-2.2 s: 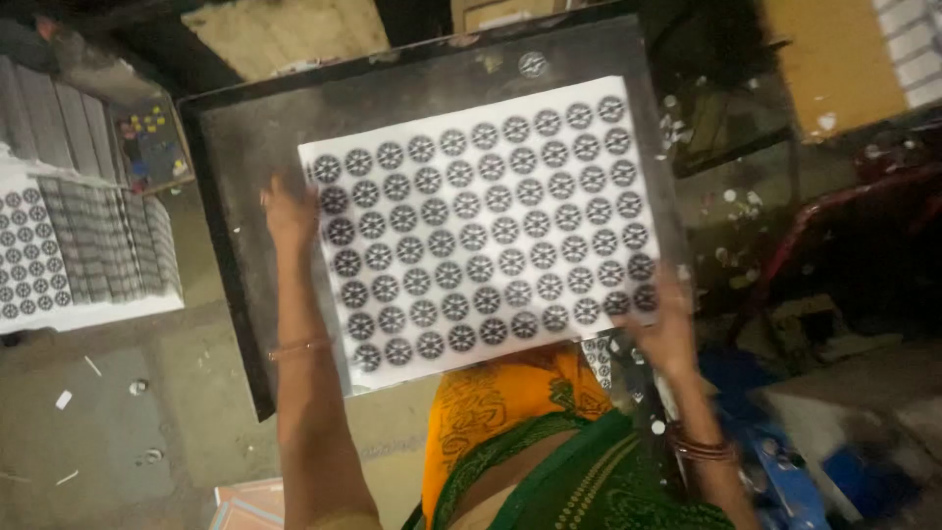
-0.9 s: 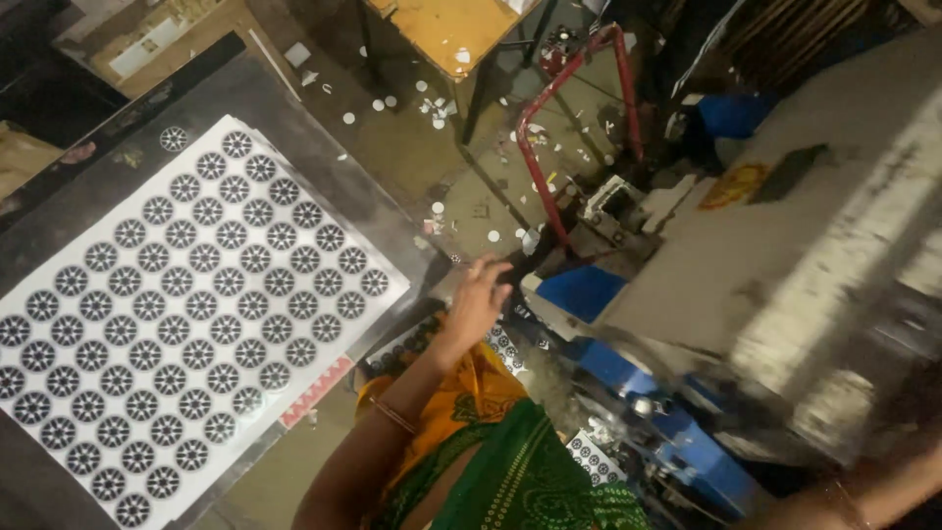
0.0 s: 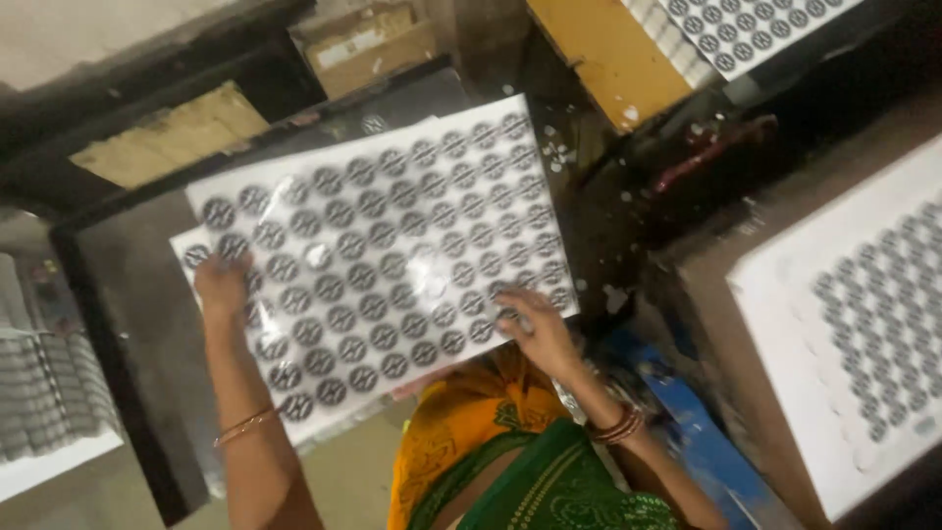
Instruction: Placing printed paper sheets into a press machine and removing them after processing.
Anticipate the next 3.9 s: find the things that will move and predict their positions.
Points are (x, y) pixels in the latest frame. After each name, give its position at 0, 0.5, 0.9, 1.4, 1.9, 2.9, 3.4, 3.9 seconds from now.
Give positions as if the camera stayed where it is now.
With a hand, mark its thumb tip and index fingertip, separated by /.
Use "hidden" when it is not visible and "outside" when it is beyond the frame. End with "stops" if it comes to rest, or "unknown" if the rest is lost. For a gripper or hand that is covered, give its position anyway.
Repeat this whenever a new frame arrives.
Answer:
white sheet printed with black wheels: (390, 258) (362, 262) (388, 271) outside outside hidden hidden hidden
white sheet printed with black wheels: (890, 317) hidden hidden hidden outside (416, 295) (409, 294) (490, 251)
left hand: (248, 256)/(245, 252) (238, 255)/(238, 244) (259, 244)/(236, 239) (583, 282)/(585, 255) (693, 356)/(696, 345) (263, 269)/(235, 259) (282, 261)/(259, 252) (602, 300)/(607, 276)
right hand: (498, 325)/(495, 301) (549, 329)/(561, 265) (550, 321)/(569, 282) outside (813, 347)/(852, 346) (571, 347)/(586, 269) (570, 337)/(589, 287) outside

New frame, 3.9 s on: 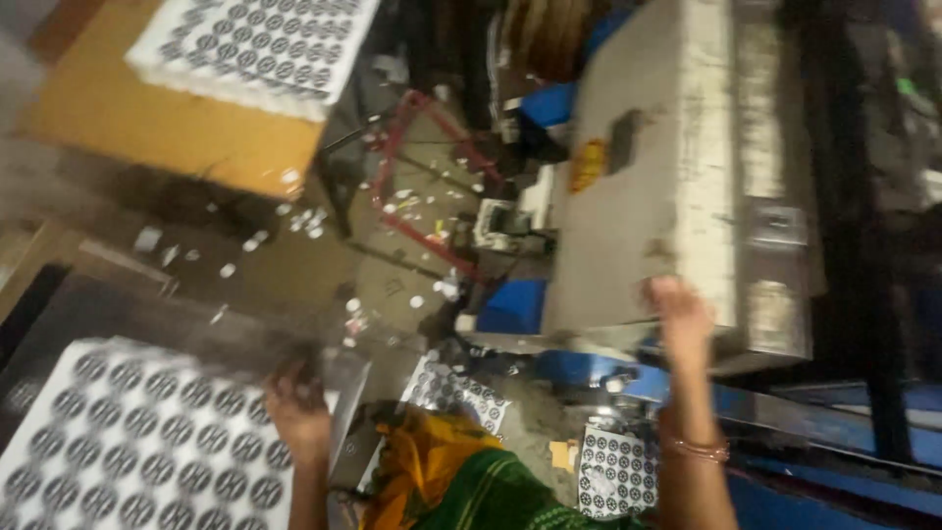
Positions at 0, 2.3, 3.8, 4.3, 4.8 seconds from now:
white sheet printed with black wheels: hidden (320, 11) (167, 518) (208, 491) (169, 450)
left hand: (318, 378)/(301, 359) (203, 391)/(181, 383) outside outside (205, 436)/(181, 430)
right hand: (659, 285)/(649, 296) (522, 351)/(521, 335) (328, 447)/(287, 391) (370, 380)/(348, 336) (473, 343)/(471, 337)

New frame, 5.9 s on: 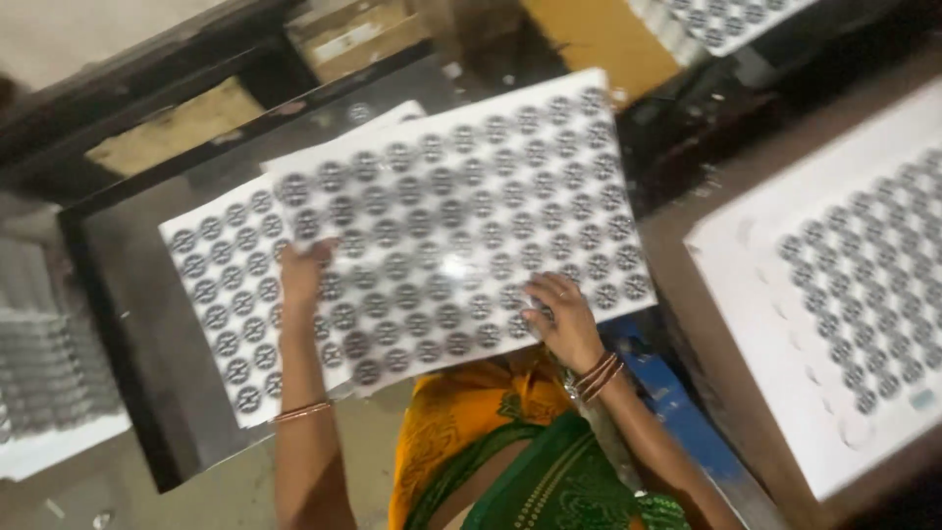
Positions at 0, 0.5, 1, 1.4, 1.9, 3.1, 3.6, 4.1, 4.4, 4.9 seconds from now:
white sheet printed with black wheels: (464, 236) (395, 286) (396, 285) (399, 231) (399, 231) hidden hidden hidden hidden hidden
white sheet printed with black wheels: (876, 280) hidden hidden hidden outside (341, 247) (641, 260) stops
white sheet printed with black wheels: hidden hidden hidden hidden outside hidden hidden hidden outside (543, 261)
left hand: (325, 249)/(327, 243) (229, 258)/(189, 246) (236, 232)/(221, 229) (501, 260)/(500, 234) (632, 327)/(644, 305) (245, 240)/(234, 233) (306, 228)/(294, 221) (604, 309)/(615, 293) (672, 347)/(682, 332) (399, 249)/(382, 246)
right hand: (524, 315)/(524, 289) (510, 325)/(525, 247) (528, 309)/(549, 265) (708, 365)/(709, 368) outside (547, 324)/(549, 263) (569, 321)/(584, 289) outside outside (583, 331)/(583, 306)

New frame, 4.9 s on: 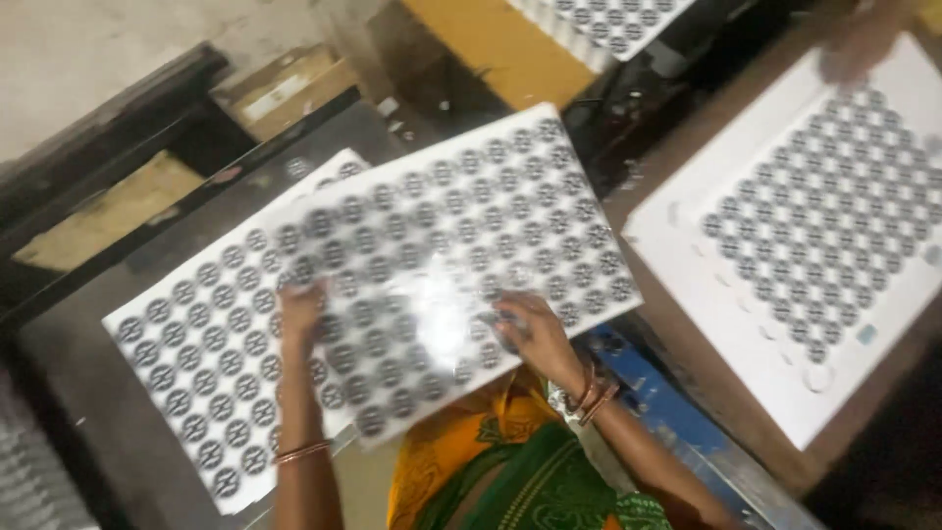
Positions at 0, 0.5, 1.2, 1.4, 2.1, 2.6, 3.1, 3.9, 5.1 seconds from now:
white sheet printed with black wheels: (449, 265) (291, 330) (369, 269) (369, 269) (369, 269) (369, 269) hidden hidden hidden
white sheet printed with black wheels: (832, 221) hidden hidden hidden (807, 293) (361, 293) (339, 308) (333, 298) (333, 298)
white sheet printed with black wheels: hidden hidden hidden hidden (891, 125) (891, 125) hidden hidden (387, 302)
left hand: (319, 282)/(303, 282) (159, 335)/(118, 328) (302, 267)/(274, 255) (473, 269)/(472, 247) (610, 307)/(613, 293) (231, 319)/(214, 308) (197, 302)/(180, 293) (417, 282)/(408, 260) (266, 323)/(245, 317)
right hand: (497, 325)/(494, 301) (456, 347)/(455, 276) (539, 329)/(544, 301) (708, 354)/(699, 356) (675, 280)/(728, 267) (473, 352)/(466, 328) (517, 328)/(508, 260) (679, 338)/(679, 341) (499, 331)/(493, 307)

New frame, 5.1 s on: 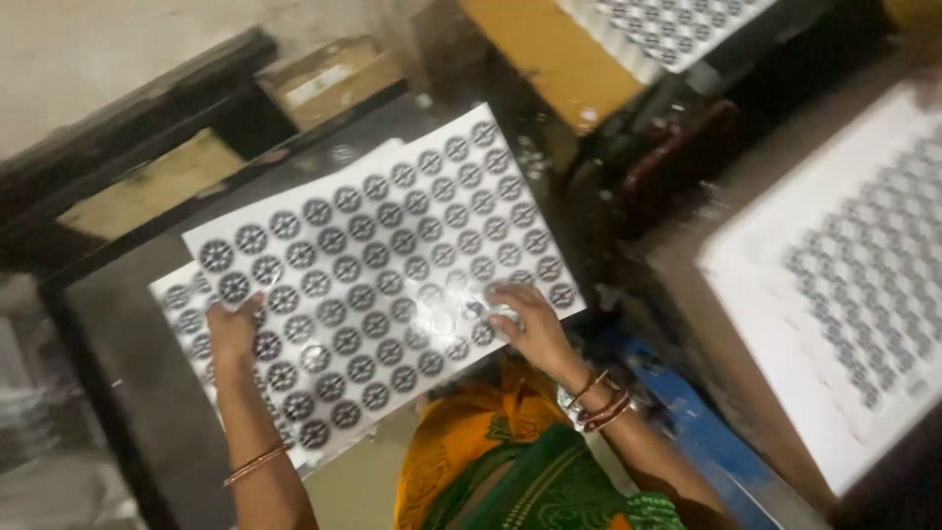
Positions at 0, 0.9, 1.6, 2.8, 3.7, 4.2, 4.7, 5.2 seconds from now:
white sheet printed with black wheels: (383, 280) (343, 305) (413, 267) hidden hidden hidden hidden hidden
white sheet printed with black wheels: (876, 265) hidden hidden (378, 312) (334, 312) (334, 312) (334, 312) hidden
white sheet printed with black wheels: hidden hidden (802, 45) (802, 45) (802, 45) (802, 45) (620, 258) (365, 310)
left hand: (266, 293)/(247, 286) (215, 275)/(200, 269) (547, 310)/(551, 290) (228, 307)/(191, 311) (430, 264)/(422, 247) (624, 317)/(626, 301) (502, 264)/(495, 266) (232, 339)/(215, 327)
right hand: (491, 320)/(487, 297) (514, 324)/(518, 281) outside (510, 344)/(515, 282) (624, 352)/(628, 346) outside (583, 338)/(585, 306) (489, 333)/(490, 292)

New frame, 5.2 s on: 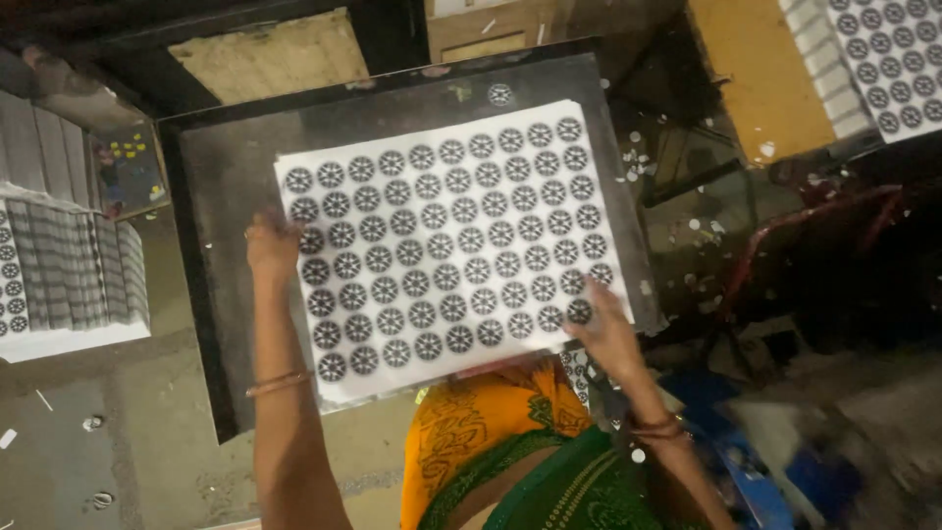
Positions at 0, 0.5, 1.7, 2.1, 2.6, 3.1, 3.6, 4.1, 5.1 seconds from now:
white sheet printed with black wheels: (449, 250) (479, 236) (484, 225) (471, 239) (520, 208) (520, 208) (520, 208) (520, 208) hidden
white sheet printed with black wheels: hidden hidden hidden (894, 420) hidden hidden hidden outside (469, 244)
left hand: (301, 229)/(288, 212) (335, 165)/(324, 150) (383, 321)/(400, 281) (341, 356)/(336, 351) (715, 464)/(722, 428) unknown
right hand: (563, 319)/(577, 277) (613, 316)/(641, 261) (607, 323)/(639, 276) (611, 323)/(639, 280) (831, 349)/(890, 331) outside outside (886, 405)/(923, 421) (623, 334)/(652, 262)

